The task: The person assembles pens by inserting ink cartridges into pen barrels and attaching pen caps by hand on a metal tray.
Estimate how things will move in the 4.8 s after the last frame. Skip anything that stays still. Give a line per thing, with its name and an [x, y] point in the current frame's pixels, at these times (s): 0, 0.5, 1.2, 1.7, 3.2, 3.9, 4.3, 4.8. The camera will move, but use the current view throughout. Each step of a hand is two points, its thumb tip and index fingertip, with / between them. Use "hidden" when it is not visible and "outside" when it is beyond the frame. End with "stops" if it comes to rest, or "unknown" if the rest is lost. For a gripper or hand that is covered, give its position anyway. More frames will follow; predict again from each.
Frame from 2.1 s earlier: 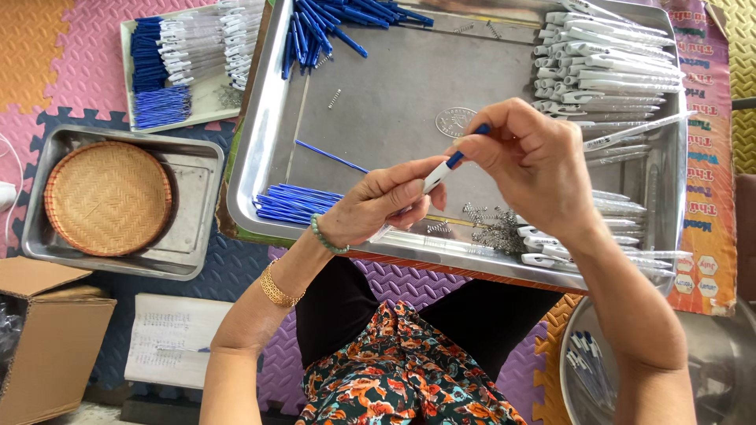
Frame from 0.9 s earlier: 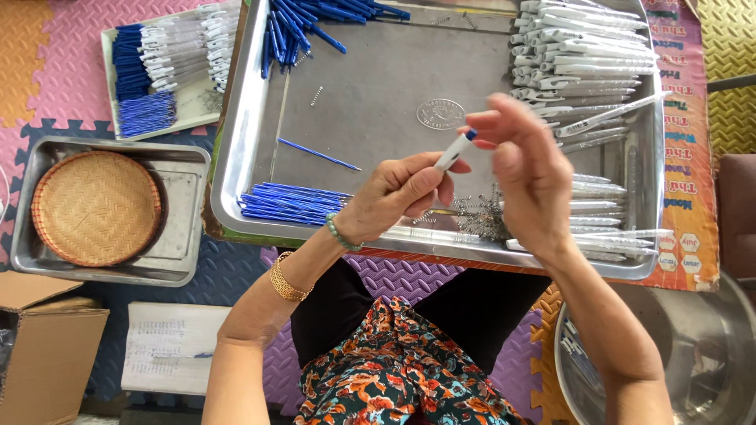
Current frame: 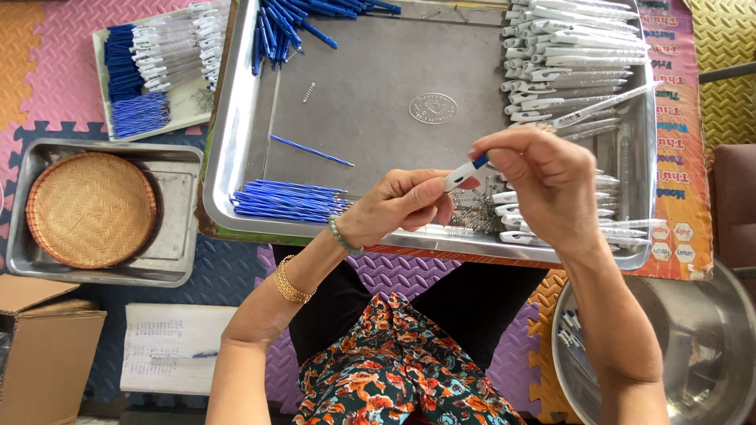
white pen barrel: [458, 176] [463, 172] [444, 168] [433, 168] [436, 175] stops
dark blue pen plunger cap: [481, 159] [499, 148] [506, 114] [475, 132] [472, 147] [474, 145] [470, 152] [501, 136]
left hand: [441, 184]/[476, 184] [444, 186]/[479, 182] [432, 187]/[448, 154] [422, 188]/[440, 151] [421, 193]/[443, 159] stops
right hand: [491, 148]/[477, 150] [517, 118]/[515, 128] [553, 66]/[547, 88] [509, 87]/[517, 113] [475, 136]/[470, 126] [473, 128]/[474, 122] [466, 141]/[467, 131] [515, 104]/[519, 103]

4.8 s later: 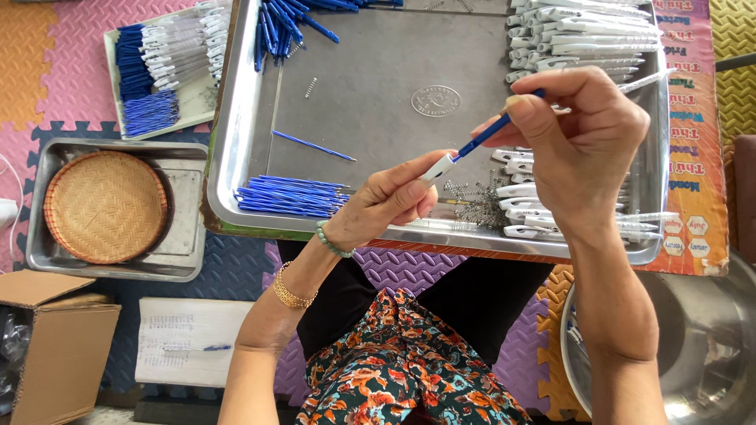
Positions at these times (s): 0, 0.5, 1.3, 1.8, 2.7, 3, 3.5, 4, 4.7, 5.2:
white pen barrel: [437, 169] [439, 177] [447, 172] [445, 166] [427, 156] [436, 150] [530, 204] [668, 301] [710, 312] [608, 320]
dark blue pen plunger cap: [499, 124] [486, 136] [474, 153] [466, 152] [440, 144] [454, 133] [557, 193] [711, 292] hidden hidden
left hand: [419, 188]/[441, 153] [425, 194]/[449, 157] [429, 186]/[455, 160] [427, 179]/[461, 166] [412, 164]/[437, 157] [419, 162]/[448, 162] [505, 218]/[520, 227] [408, 186]/[420, 162] [326, 159]/[329, 139] [312, 157]/[312, 132]
right hand: [512, 91]/[517, 90] [495, 110]/[502, 104] [487, 130]/[504, 126] [475, 116]/[488, 127] [446, 166]/[438, 124] [509, 157]/[502, 108] [534, 201]/[512, 192] [665, 294]/[684, 282] [718, 286]/[737, 286] [604, 317]/[631, 313]

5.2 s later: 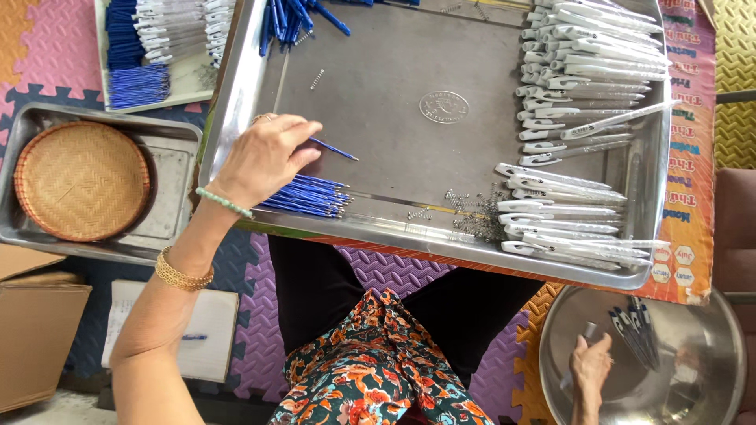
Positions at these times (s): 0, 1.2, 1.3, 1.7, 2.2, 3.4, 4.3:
white pen barrel: [586, 339] [569, 313] stops
blue ink cartridge: [321, 144] [266, 111] [277, 112] [291, 117] [291, 114] [314, 83] [306, 90]
small metal spring: [317, 79] [338, 96] [339, 106] [342, 114] [354, 114] [355, 117] [339, 136]
left hand: [315, 154]/[317, 129] [257, 114]/[263, 110] [267, 114]/[274, 111] [286, 117]/[292, 115] [285, 112]/[292, 112] [338, 101]/[348, 93] [323, 107]/[332, 99]
right hand: [581, 335]/[607, 333] [337, 95]/[342, 93] [339, 106]/[343, 103] [346, 112]/[348, 108] [359, 114]/[361, 112] [371, 113]/[383, 105] [490, 96]/[477, 92]

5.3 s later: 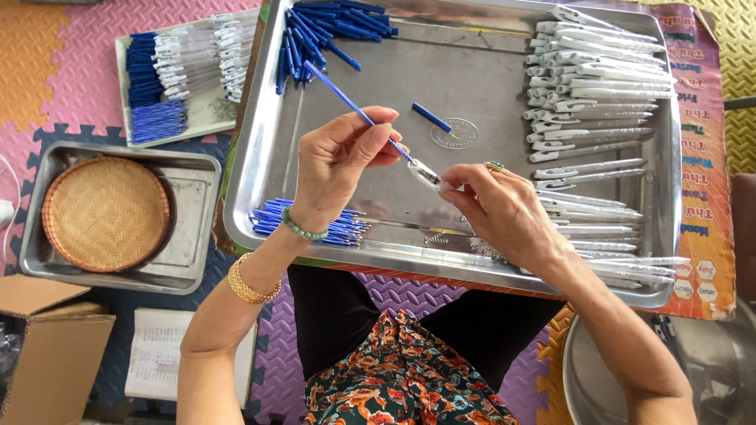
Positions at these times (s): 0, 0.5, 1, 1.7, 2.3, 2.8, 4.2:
blue ink cartridge: [360, 112] [373, 104] [379, 175] hidden hidden hidden [430, 215]
white pen barrel: [428, 176] [415, 165] [378, 125] [419, 148] [424, 165] [432, 171] [467, 158]
dark blue pen plunger cap: [431, 117] [431, 117] [429, 114] [479, 102] [468, 132] [473, 145] [487, 143]
left hand: [385, 131]/[391, 114] [401, 132]/[413, 116] [395, 141]/[392, 109] [420, 166]/[437, 132] [430, 181]/[441, 144] [436, 187]/[449, 150] [456, 170]/[476, 152]
right hand: [447, 193]/[449, 178] [426, 187]/[432, 170] [442, 122]/[440, 111] [464, 119]/[482, 87] [442, 149]/[458, 143] [466, 134]/[478, 132] [514, 148]/[491, 127]

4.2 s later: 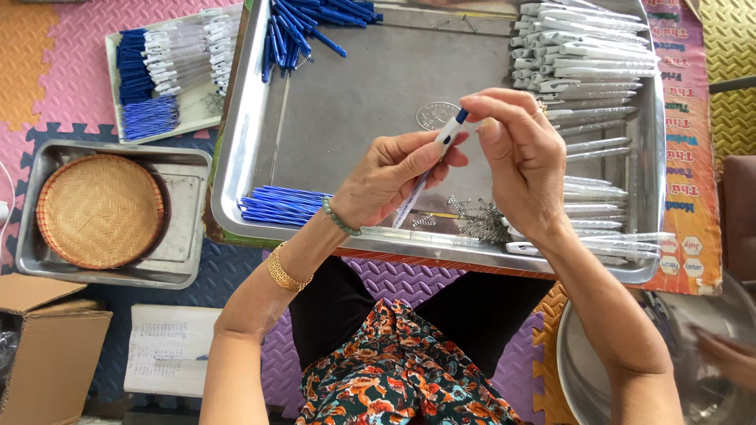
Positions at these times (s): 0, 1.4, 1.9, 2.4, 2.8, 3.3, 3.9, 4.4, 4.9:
blue ink cartridge: [413, 195] hidden hidden hidden hidden [440, 230] hidden hidden hidden
white pen barrel: [446, 135] [462, 167] [459, 164] [470, 174] [473, 172] [487, 163] [547, 241] [600, 311] [600, 311]
dark blue pen plunger cap: [462, 116] [497, 147] [494, 158] [492, 168] [495, 166] [519, 150] hidden hidden hidden
left hand: [437, 148]/[457, 130] [450, 177]/[481, 171] [448, 168]/[470, 151] [459, 182]/[481, 165] [463, 181]/[484, 163] [479, 188]/[502, 175] [362, 91]/[363, 67] [308, 63]/[304, 64] [351, 148]/[347, 145]
right hand: [489, 119]/[467, 101] [512, 115]/[506, 122] [485, 164]/[471, 140] [494, 153]/[488, 153] [496, 160]/[480, 145] [563, 203]/[533, 150] [702, 321]/[698, 319] outside/[750, 300] [504, 152]/[495, 137]

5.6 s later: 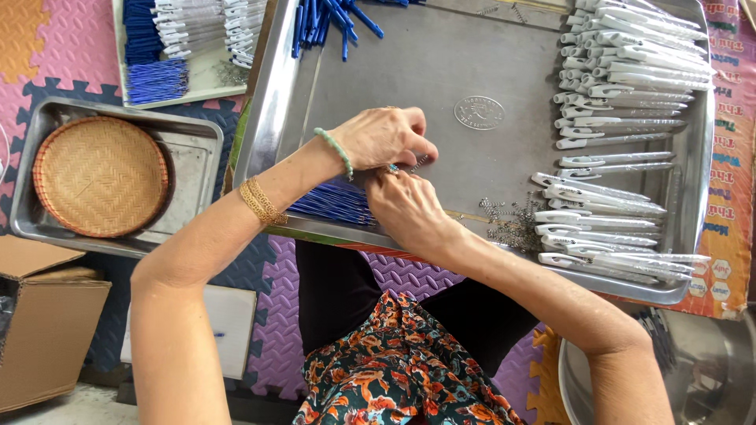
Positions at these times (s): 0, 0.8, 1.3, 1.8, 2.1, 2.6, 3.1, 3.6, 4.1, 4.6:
small metal spring: [421, 159] [421, 169] [454, 178] [452, 188] [453, 182] [456, 170] [459, 154] hidden hidden hidden
blue ink cartridge: hidden [540, 175] [525, 172] [501, 170] [497, 168] [475, 135] [433, 86] [454, 97] [412, 115] [330, 131]
white pen barrel: hidden hidden hidden hidden hidden [564, 182] [485, 179] [472, 165] [389, 69] [333, 74]
dark blue pen plunger cap: [367, 21] [367, 21] [367, 21] [367, 21] [367, 21] [367, 21] [367, 21] [367, 21] [367, 21] [374, 36]
left hand: [413, 166]/[427, 160] [422, 171]/[418, 165] [447, 179]/[457, 175] [449, 197]/[458, 188] [461, 198]/[472, 187] [468, 188]/[472, 179] [459, 147]/[463, 109] [479, 157]/[484, 127] [405, 96]/[411, 75] [331, 85]/[348, 53]
right hand: [390, 195]/[381, 191] [480, 192]/[490, 182] [470, 183]/[483, 173] [486, 170]/[479, 172] [479, 192]/[482, 172] [577, 196]/[591, 185] [488, 197]/[495, 183] [472, 179]/[480, 167] [456, 88]/[452, 72] [401, 52]/[393, 44]

